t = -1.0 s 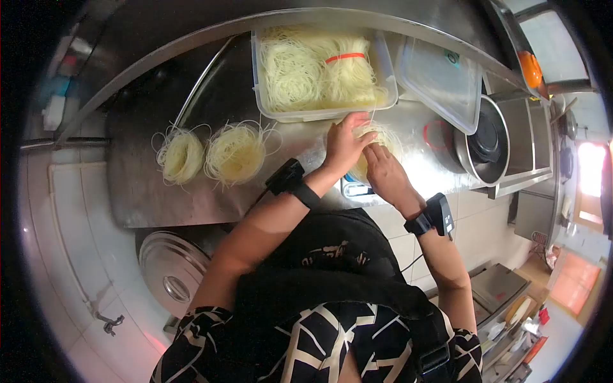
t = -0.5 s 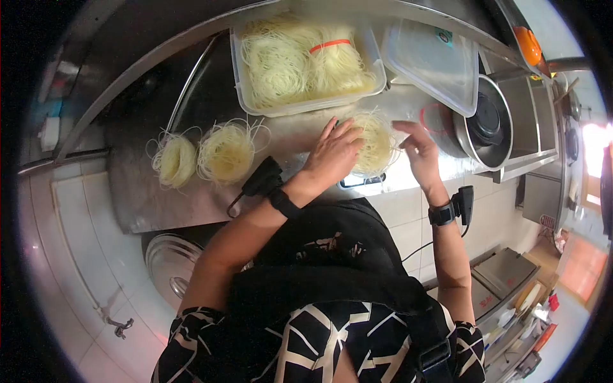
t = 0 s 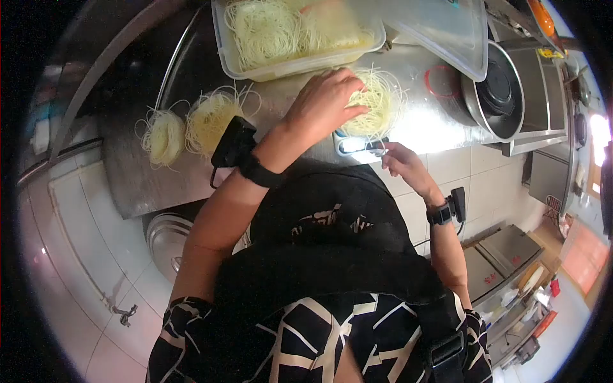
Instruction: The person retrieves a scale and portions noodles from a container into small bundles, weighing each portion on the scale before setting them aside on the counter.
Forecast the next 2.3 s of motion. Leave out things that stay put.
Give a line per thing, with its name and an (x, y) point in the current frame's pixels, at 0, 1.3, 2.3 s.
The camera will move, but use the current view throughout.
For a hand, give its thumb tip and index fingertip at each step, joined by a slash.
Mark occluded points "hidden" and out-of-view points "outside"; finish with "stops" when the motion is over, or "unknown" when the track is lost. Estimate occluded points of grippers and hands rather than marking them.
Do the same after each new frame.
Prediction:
loose bundle of pale noodles: (369, 103) (361, 104) (248, 22)
left hand: (364, 110)/(362, 89) (336, 125)/(334, 119) (245, 39)/(256, 35)
right hand: (390, 155)/(384, 154) (371, 161)/(364, 158) (270, 18)/(260, 0)

